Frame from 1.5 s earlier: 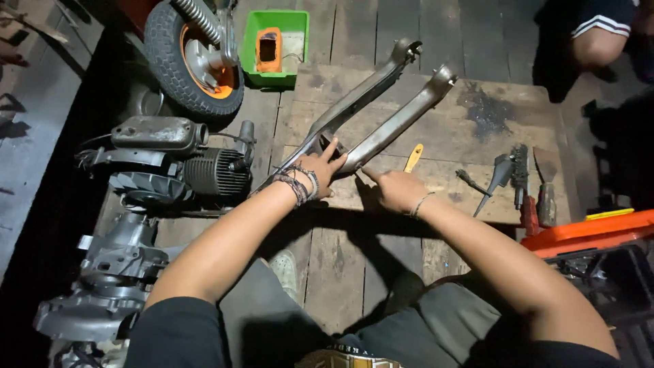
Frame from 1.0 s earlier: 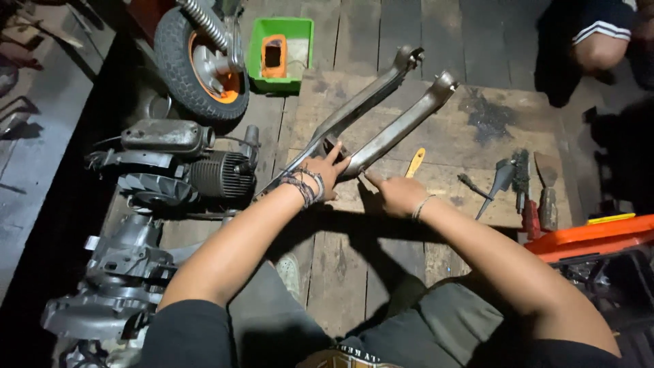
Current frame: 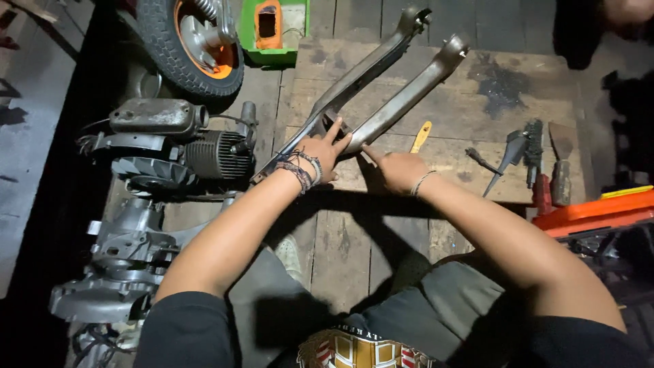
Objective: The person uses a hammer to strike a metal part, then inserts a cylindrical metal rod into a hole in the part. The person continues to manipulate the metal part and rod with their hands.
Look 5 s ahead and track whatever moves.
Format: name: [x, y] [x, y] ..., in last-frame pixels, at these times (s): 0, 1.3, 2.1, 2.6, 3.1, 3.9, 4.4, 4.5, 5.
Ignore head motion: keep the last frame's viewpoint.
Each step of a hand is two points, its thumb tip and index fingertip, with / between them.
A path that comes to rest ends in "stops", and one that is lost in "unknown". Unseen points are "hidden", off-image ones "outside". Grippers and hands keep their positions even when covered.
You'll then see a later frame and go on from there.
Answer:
right hand: [384, 182]/[367, 151] [386, 179]/[378, 163] [382, 168]/[374, 160] [387, 173]/[379, 163] [386, 172]/[376, 160] [385, 167]/[372, 154] [387, 174]/[377, 161] [388, 172]/[375, 157] [385, 176]/[376, 160]

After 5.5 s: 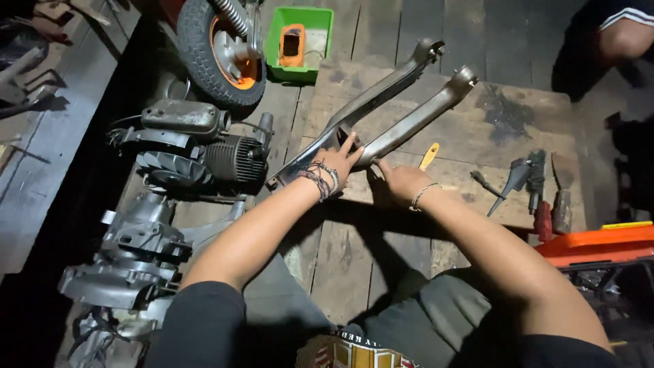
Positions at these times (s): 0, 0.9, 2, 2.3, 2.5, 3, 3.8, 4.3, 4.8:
left hand: [345, 184]/[359, 149] [345, 182]/[361, 150] [310, 160]/[305, 139] [288, 155]/[282, 133] [281, 160]/[274, 140] [316, 182]/[313, 168] [346, 161]/[346, 154] stops
right hand: [392, 186]/[382, 173] [395, 190]/[386, 172] [393, 191]/[392, 171] [410, 188]/[407, 173] [411, 180]/[406, 167] [383, 179]/[373, 166] [409, 158]/[401, 148] [389, 157]/[382, 156] [405, 150]/[397, 146]

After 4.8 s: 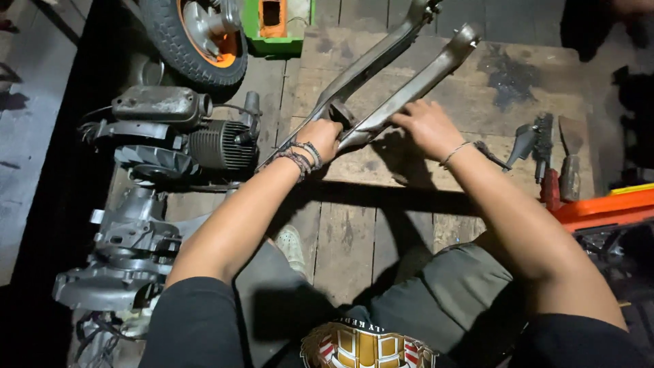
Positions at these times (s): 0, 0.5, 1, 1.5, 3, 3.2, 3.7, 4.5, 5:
left hand: [337, 142]/[337, 136] [335, 143]/[337, 137] [346, 143]/[341, 138] [346, 139]/[343, 139] [345, 135]/[340, 135] [346, 135]/[340, 134] [348, 136]/[343, 131] stops
right hand: [400, 124]/[391, 121] [407, 124]/[399, 117] [398, 131]/[390, 122] [398, 135]/[390, 122] [395, 138]/[381, 134] [395, 146]/[377, 142] [386, 162]/[369, 149] stops

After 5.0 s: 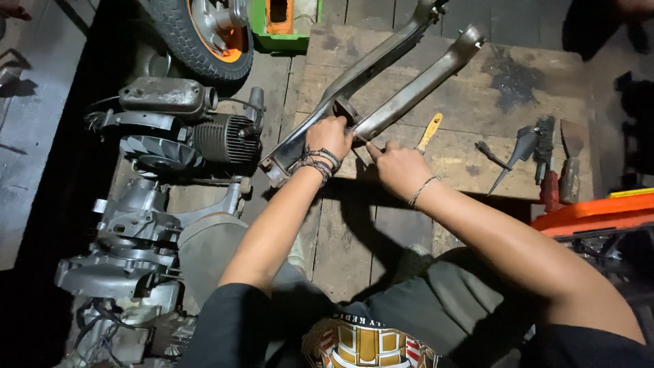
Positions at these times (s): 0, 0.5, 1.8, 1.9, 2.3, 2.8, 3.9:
right hand: [384, 161]/[369, 146] [383, 161]/[368, 147] [381, 161]/[367, 146] [381, 161]/[367, 145] [381, 158]/[366, 142] [379, 158]/[365, 141] [364, 168]/[359, 144]

